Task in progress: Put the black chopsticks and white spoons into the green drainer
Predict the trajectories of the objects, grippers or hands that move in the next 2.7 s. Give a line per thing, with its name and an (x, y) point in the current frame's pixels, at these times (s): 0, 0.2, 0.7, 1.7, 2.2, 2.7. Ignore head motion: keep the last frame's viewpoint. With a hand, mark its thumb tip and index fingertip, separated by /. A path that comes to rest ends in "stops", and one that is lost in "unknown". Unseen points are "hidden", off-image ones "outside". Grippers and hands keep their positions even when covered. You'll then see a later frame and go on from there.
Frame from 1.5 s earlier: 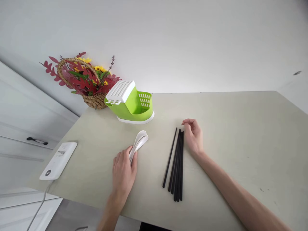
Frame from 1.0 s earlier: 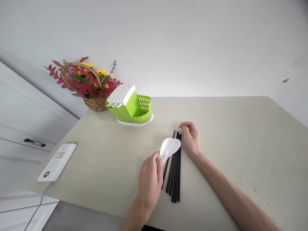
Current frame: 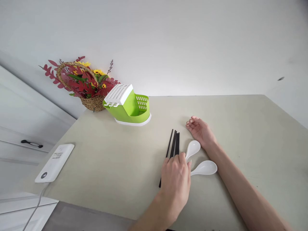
bunch of white spoons: (192, 158) (195, 158) (197, 170) stops
green drainer with white top: (128, 108) (128, 108) (128, 108) (128, 108) (129, 108) (137, 108)
left hand: (187, 163)/(187, 162) (194, 172)/(193, 165) (175, 164)/(175, 167) (127, 121)/(116, 112) (103, 110)/(111, 105) (129, 112)/(123, 104)
right hand: (193, 118)/(194, 118) (194, 118)/(195, 118) (206, 116)/(208, 115) (203, 116)/(206, 116) (202, 116)/(205, 115) (202, 116)/(203, 115)

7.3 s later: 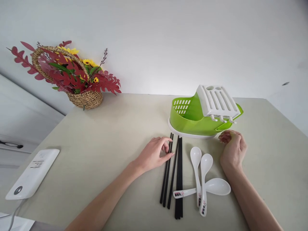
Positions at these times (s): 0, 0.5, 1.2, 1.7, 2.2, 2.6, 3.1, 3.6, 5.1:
pair of black chopsticks: (167, 169) (165, 171) (164, 170) (163, 169) (142, 143) (142, 142) (144, 140) (156, 141) (165, 142)
left hand: (173, 155)/(173, 144) (169, 154)/(173, 147) (170, 152)/(162, 156) (168, 152)/(166, 151) (151, 136)/(150, 136) (151, 136)/(150, 137) (154, 137)/(154, 137) (165, 142)/(163, 141) (154, 128)/(159, 140)
right hand: (230, 135)/(224, 134) (231, 136)/(227, 135) (232, 136)/(228, 136) (231, 136)/(228, 136) (231, 135)/(228, 135) (231, 135)/(228, 136) (232, 134)/(229, 136) (237, 136)/(233, 136) (209, 139)/(205, 143)

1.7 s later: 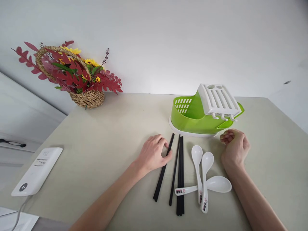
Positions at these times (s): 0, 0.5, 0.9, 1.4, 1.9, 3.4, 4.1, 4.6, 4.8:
pair of black chopsticks: (164, 167) (143, 141) (144, 140) (146, 138) (157, 139) (166, 140) (167, 136) stops
left hand: (170, 150)/(167, 149) (152, 134)/(151, 134) (152, 135)/(152, 135) (155, 135)/(155, 135) (166, 141)/(164, 139) (156, 126)/(161, 138) (158, 129)/(166, 137) (161, 131)/(171, 135) (162, 132)/(172, 135)
right hand: (232, 135)/(229, 134) (232, 133)/(229, 134) (232, 134)/(229, 134) (233, 133)/(229, 134) (238, 134)/(234, 135) (210, 137)/(206, 141) (202, 138)/(194, 136) (199, 140)/(192, 138) (198, 140)/(192, 139)

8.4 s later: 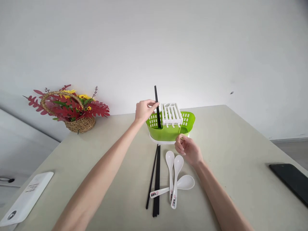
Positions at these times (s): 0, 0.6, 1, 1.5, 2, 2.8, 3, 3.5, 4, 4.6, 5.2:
pair of black chopsticks: (154, 178) (154, 178) (154, 178) (154, 178) (153, 178) (143, 168) (143, 167) (133, 157) (133, 156) (121, 150) (127, 138)
left hand: (162, 104)/(158, 105) (161, 109)/(159, 111) (151, 105)/(151, 107) (149, 139)/(146, 145) (158, 161)/(150, 162) (142, 151)/(138, 153) (142, 151)/(138, 154) (130, 144)/(128, 148) (133, 146)/(130, 145) (127, 144)/(128, 145) (131, 138)/(133, 138)

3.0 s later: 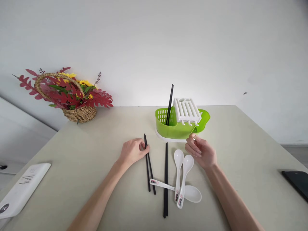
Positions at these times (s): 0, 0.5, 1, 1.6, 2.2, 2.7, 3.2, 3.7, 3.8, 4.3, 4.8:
pair of black chopsticks: (149, 164) (138, 153) (138, 151) (126, 144) (135, 132) (131, 144) (151, 161) (156, 163) (155, 161) (162, 159) (163, 158)
left hand: (148, 146)/(143, 150) (134, 139)/(132, 142) (137, 141)/(134, 140) (131, 138)/(131, 139) (138, 133)/(140, 132) (131, 129)/(132, 135) (148, 140)/(149, 144) (152, 142)/(156, 151) (153, 142)/(156, 151) (155, 146)/(168, 145) (153, 143)/(163, 150)
right hand: (194, 138)/(194, 143) (195, 137)/(195, 144) (196, 137)/(195, 143) (195, 138)/(194, 144) (195, 138)/(193, 144) (197, 139)/(196, 144) (182, 168)/(172, 164) (171, 183)/(160, 173) (169, 183)/(159, 176) (167, 169)/(166, 181) (170, 167)/(167, 177)

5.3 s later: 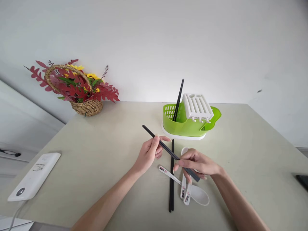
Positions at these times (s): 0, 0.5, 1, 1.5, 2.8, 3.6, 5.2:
pair of black chopsticks: (170, 153) (170, 152) (169, 151) (169, 151) (171, 141) (166, 87) (178, 98)
left hand: (159, 136)/(169, 144) (159, 136)/(170, 143) (159, 136)/(169, 142) (160, 136)/(169, 142) (164, 128)/(164, 131) (170, 76)/(163, 81) (151, 120)/(148, 123)
right hand: (178, 163)/(174, 173) (177, 162)/(173, 172) (177, 160)/(170, 169) (176, 160)/(169, 166) (176, 154)/(170, 159) (185, 155)/(174, 151) (192, 146)/(183, 144)

